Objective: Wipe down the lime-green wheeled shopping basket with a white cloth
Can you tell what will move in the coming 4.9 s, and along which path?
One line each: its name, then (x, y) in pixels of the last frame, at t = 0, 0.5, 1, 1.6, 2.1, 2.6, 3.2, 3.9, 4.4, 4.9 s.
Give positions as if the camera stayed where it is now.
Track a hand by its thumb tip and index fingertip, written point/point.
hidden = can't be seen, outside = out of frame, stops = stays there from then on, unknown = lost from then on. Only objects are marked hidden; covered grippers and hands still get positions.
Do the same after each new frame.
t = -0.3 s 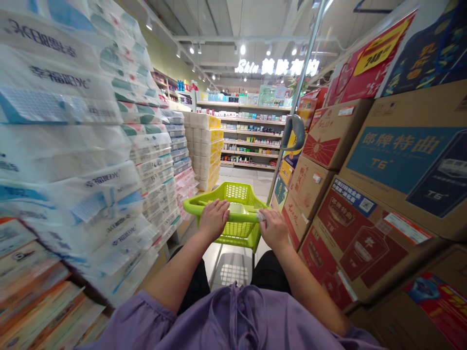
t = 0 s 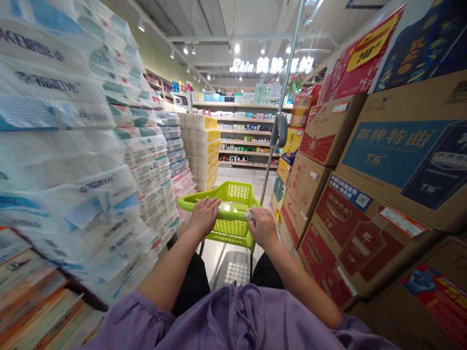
small white cloth: (250, 216) (251, 212) (247, 217) (256, 216) (242, 214) (244, 212) (237, 213) (233, 213) (237, 211) (232, 214)
left hand: (218, 208)/(221, 202) (232, 215)/(231, 216) (234, 215)/(235, 215) (222, 211)/(225, 204) (230, 213)/(232, 206) (219, 211)/(221, 204) (228, 214)/(231, 207) (226, 219)/(228, 210) (227, 221)/(229, 212) (228, 221)/(232, 213)
right hand: (253, 221)/(248, 213) (257, 220)/(249, 212) (250, 220)/(242, 215) (257, 218)/(251, 213) (244, 218)/(242, 206) (247, 216)/(245, 206) (240, 213)/(237, 205) (237, 214)/(233, 206) (238, 210)/(235, 205) (234, 214)/(231, 207)

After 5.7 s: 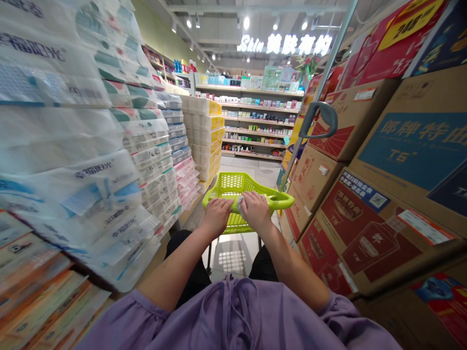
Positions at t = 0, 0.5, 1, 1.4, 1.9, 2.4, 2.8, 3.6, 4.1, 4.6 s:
small white cloth: (241, 203) (248, 201) (235, 206) (235, 205) (235, 204) (247, 206) (248, 206) (252, 206) (238, 201) (245, 207)
left hand: (230, 209)/(234, 203) (231, 209)/(235, 203) (230, 209)/(236, 204) (229, 209)/(235, 204) (230, 208)/(236, 204) (230, 209)/(235, 203) (229, 209)/(235, 202) (222, 206)/(225, 202) (221, 206)/(225, 205) (228, 210)/(231, 209)
right hand: (243, 201)/(240, 195) (247, 201)/(245, 195) (241, 204)/(238, 196) (242, 205)/(238, 195) (240, 205)/(236, 196) (249, 201)/(244, 193) (250, 197)/(247, 195) (255, 199)/(250, 194) (240, 199)/(237, 195) (251, 191)/(245, 187)

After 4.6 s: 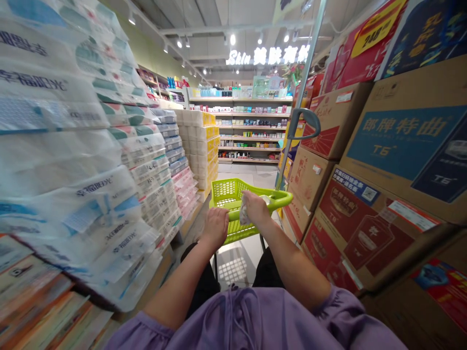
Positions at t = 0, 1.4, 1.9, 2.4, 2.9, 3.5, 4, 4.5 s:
small white cloth: (244, 212) hidden hidden (232, 216) (240, 213) (233, 217) (249, 211) (239, 215)
left hand: (226, 215)/(229, 214) (230, 217)/(231, 218) (227, 221)/(232, 211) (228, 220)/(232, 210) (230, 223)/(229, 209) (229, 221)/(227, 212) (230, 221)/(227, 212) (235, 223)/(235, 211)
right hand: (248, 195)/(242, 192) (232, 214)/(233, 215) (233, 217)/(231, 215) (236, 216)/(232, 208) (239, 215)/(234, 207) (237, 215)/(232, 208) (251, 205)/(248, 200) (240, 207)/(236, 207)

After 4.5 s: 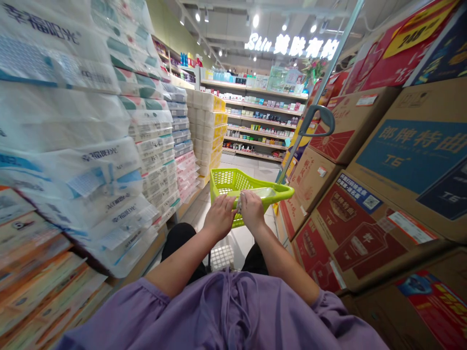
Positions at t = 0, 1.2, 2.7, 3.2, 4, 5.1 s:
lime-green wheeled shopping basket: (242, 195) (240, 201) (233, 202) (230, 203) (235, 209) (234, 210)
small white cloth: (240, 203) (250, 211) (261, 204) hidden hidden hidden
left hand: (235, 210)/(236, 199) (243, 218)/(246, 205) (252, 219)/(259, 205) (239, 219)/(247, 204) (239, 228)/(246, 212) (236, 229)/(243, 214)
right hand: (243, 196)/(238, 196) (252, 208)/(251, 206) (266, 201)/(267, 197) (253, 209)/(249, 201) (272, 211)/(267, 210) (266, 215)/(261, 215)

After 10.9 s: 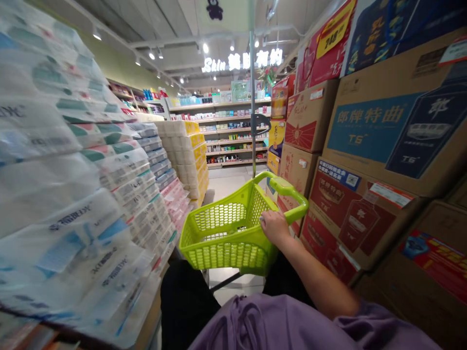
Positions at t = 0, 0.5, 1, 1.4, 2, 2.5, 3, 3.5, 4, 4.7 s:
lime-green wheeled shopping basket: (233, 228) (234, 231) (235, 223) (235, 223) (234, 225) (235, 225) (236, 225) (233, 224) (228, 222) (231, 213)
small white cloth: (263, 220) (263, 219) (243, 223) (245, 223) (237, 229) (242, 228) (242, 228) (245, 222) (246, 221) (233, 229)
right hand: (264, 220)/(264, 220) (264, 219)/(265, 219) (246, 235)/(243, 228) (249, 228)/(244, 226) (241, 232)/(236, 228) (246, 228)/(241, 223) (249, 231)/(241, 222) (248, 224)/(242, 215) (252, 220)/(242, 214) (239, 230)/(231, 221)

